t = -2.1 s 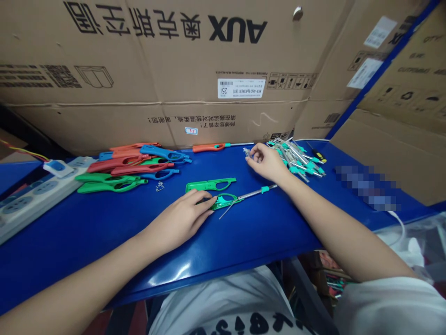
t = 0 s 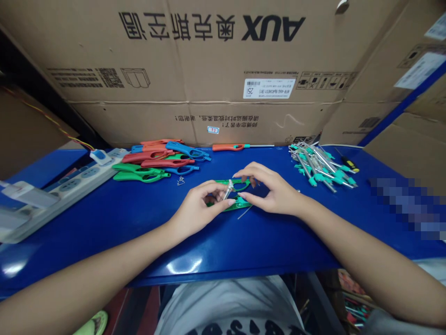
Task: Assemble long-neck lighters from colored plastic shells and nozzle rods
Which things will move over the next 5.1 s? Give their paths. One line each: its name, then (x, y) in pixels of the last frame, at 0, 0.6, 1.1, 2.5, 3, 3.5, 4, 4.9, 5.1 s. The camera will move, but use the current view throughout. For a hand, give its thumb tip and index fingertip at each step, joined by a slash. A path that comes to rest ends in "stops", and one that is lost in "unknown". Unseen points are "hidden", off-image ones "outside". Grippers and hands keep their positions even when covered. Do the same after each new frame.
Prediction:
small silver and white lighter valve insert: (228, 191) (215, 180) (230, 192) (221, 190) (227, 187) (229, 191) (229, 194) stops
left hand: (235, 201)/(232, 195) (218, 174)/(221, 191) (230, 191)/(227, 204) (231, 190)/(230, 192) (230, 186)/(230, 192) (233, 191)/(234, 195) (234, 194)/(235, 199) (235, 195)/(236, 201) (236, 196)/(236, 203)
right hand: (243, 196)/(235, 182) (246, 219)/(242, 217) (240, 199)/(244, 197) (239, 192)/(236, 189) (240, 196)/(233, 197) (240, 192)/(236, 195) (241, 193)/(238, 197) stops

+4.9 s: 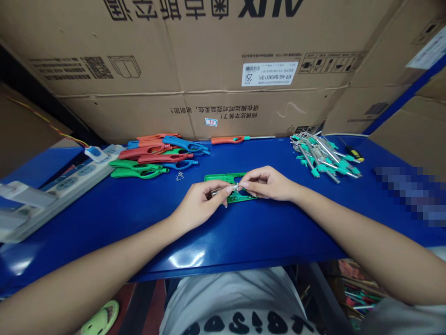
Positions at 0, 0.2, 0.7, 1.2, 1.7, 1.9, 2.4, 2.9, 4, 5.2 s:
metal nozzle rod with teal collar: hidden hidden hidden hidden hidden hidden hidden hidden (269, 188) (280, 186)
left hand: (235, 189)/(237, 195) (236, 189)/(237, 196) (235, 189)/(238, 194) (233, 193)/(234, 189) (234, 190)/(235, 199) (234, 189)/(236, 196) (234, 190)/(235, 202) (234, 190)/(234, 203) (225, 197)/(226, 195) (224, 200)/(230, 199)
right hand: (241, 185)/(239, 191) (240, 186)/(240, 192) (237, 187)/(239, 192) (239, 181)/(244, 185) (236, 183)/(242, 185) (236, 181)/(242, 185) (236, 182)/(241, 187) (234, 187)/(242, 189) (240, 174)/(242, 182) (242, 198)/(232, 195)

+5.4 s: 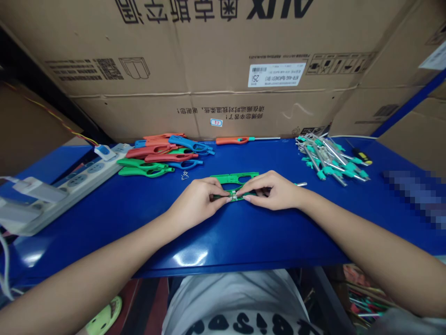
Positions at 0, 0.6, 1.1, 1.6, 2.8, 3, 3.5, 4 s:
metal nozzle rod with teal collar: (286, 188) (286, 186) (286, 186) hidden (272, 188) (272, 188) (272, 189) hidden
left hand: (229, 200)/(233, 198) (227, 199)/(234, 198) (228, 198)/(233, 197) (232, 204)/(235, 198) (229, 200)/(247, 197) stops
right hand: (247, 199)/(236, 197) (247, 198)/(238, 195) (247, 193)/(238, 189) (256, 184)/(254, 183) (255, 192)/(255, 196) (255, 194)/(254, 196) (255, 193)/(253, 196) (255, 184)/(248, 186)

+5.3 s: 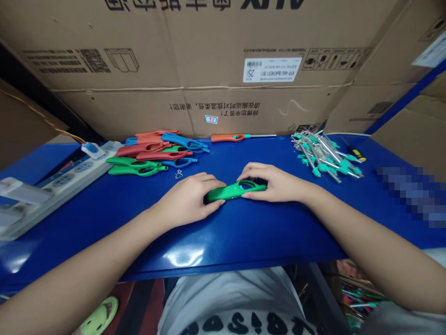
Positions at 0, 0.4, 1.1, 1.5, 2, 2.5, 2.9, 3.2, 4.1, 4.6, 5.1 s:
green lighter shell cover half: (233, 191) (233, 191) (234, 190) (231, 181) (219, 176) stops
metal nozzle rod with teal collar: hidden hidden hidden hidden (268, 185) hidden hidden hidden hidden (266, 170) (264, 169)
left hand: (222, 200)/(229, 190) (223, 200)/(227, 193) (224, 199)/(225, 189) (222, 191)/(224, 183) (214, 182)/(214, 176) (229, 202)/(241, 194) (225, 199)/(240, 194) stops
right hand: (245, 197)/(238, 186) (244, 198)/(238, 187) (245, 195)/(237, 185) (246, 187)/(237, 170) (254, 188)/(250, 189) (254, 189)/(250, 193) (253, 193)/(250, 193) (254, 193)/(249, 194) (252, 193)/(244, 194) (249, 198)/(241, 193) (250, 200)/(239, 195)

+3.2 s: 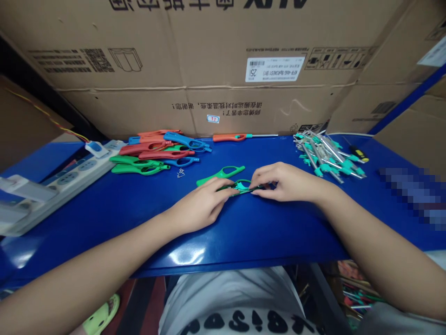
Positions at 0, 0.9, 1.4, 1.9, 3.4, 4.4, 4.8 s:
right hand: (255, 193)/(250, 193) (254, 193)/(246, 194) (251, 197)/(243, 193) (252, 199)/(241, 195) (252, 200)/(243, 197) (251, 193)/(243, 191) (252, 174)/(242, 170)

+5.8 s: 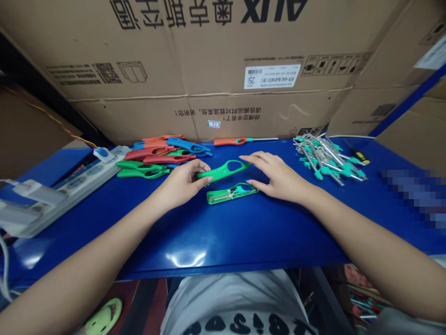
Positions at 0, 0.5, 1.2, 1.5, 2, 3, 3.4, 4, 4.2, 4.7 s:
green lighter shell cover half: (223, 171) (232, 186) (233, 192) (233, 191) (233, 190) (234, 192) (232, 188) (233, 195) (233, 188) (232, 187)
left hand: (215, 179)/(210, 174) (228, 195)/(228, 184) (223, 200)/(225, 192) (223, 201)/(225, 193) (223, 199)/(224, 192) (223, 202)/(224, 195) (225, 198)/(224, 193) (231, 202)/(225, 201) (227, 196)/(222, 195) (222, 194)/(234, 179)
right hand: (249, 181)/(239, 160) (245, 190)/(241, 178) (244, 197)/(241, 186) (244, 197)/(241, 186) (244, 196)/(241, 186) (244, 198)/(241, 187) (246, 193)/(244, 188) (237, 200)/(238, 194) (241, 193)/(241, 187) (246, 184)/(247, 182)

